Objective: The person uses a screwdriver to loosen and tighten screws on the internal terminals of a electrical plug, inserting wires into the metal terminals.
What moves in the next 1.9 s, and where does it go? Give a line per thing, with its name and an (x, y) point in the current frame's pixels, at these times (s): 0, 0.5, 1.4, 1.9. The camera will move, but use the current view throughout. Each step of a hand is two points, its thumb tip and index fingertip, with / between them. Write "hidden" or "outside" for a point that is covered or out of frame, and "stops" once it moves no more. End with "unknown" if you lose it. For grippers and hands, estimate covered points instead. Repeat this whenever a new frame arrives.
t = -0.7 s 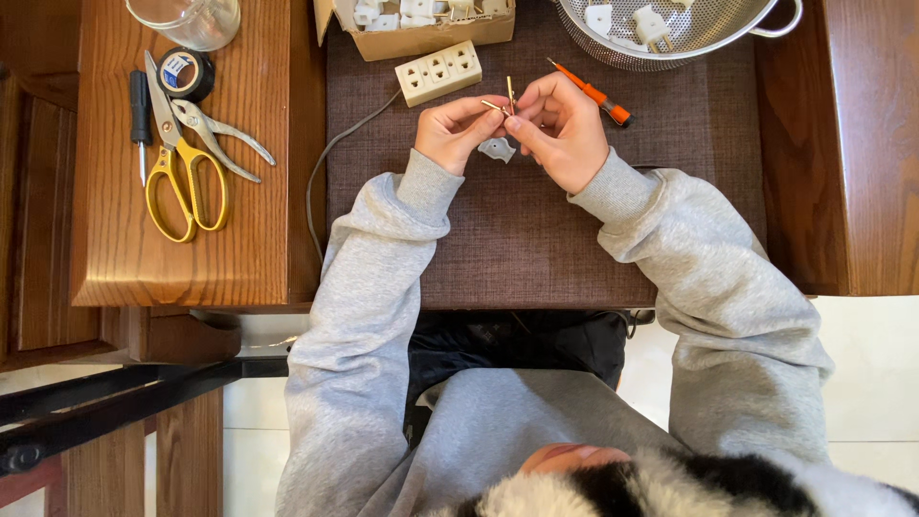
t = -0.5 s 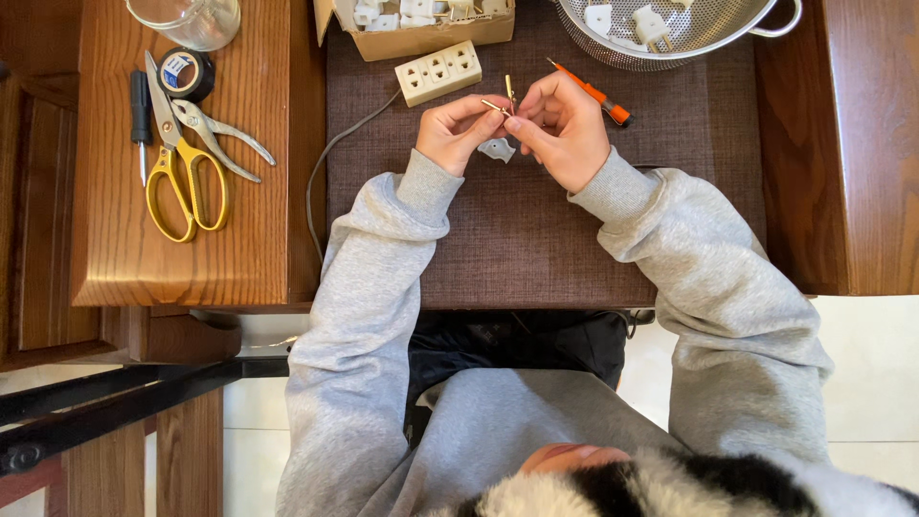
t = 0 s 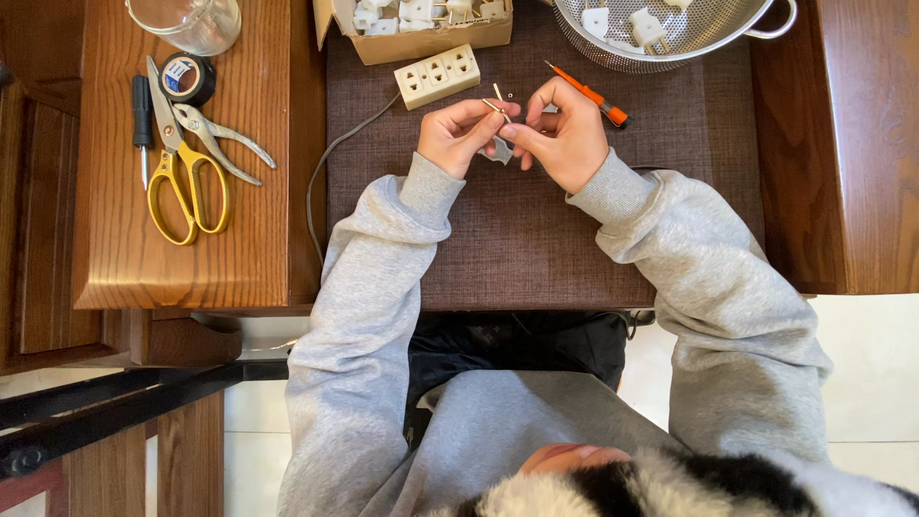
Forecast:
right hand: (502, 128)/(537, 121) (580, 99)/(597, 85) (605, 64)/(609, 67) (588, 71)/(597, 74)

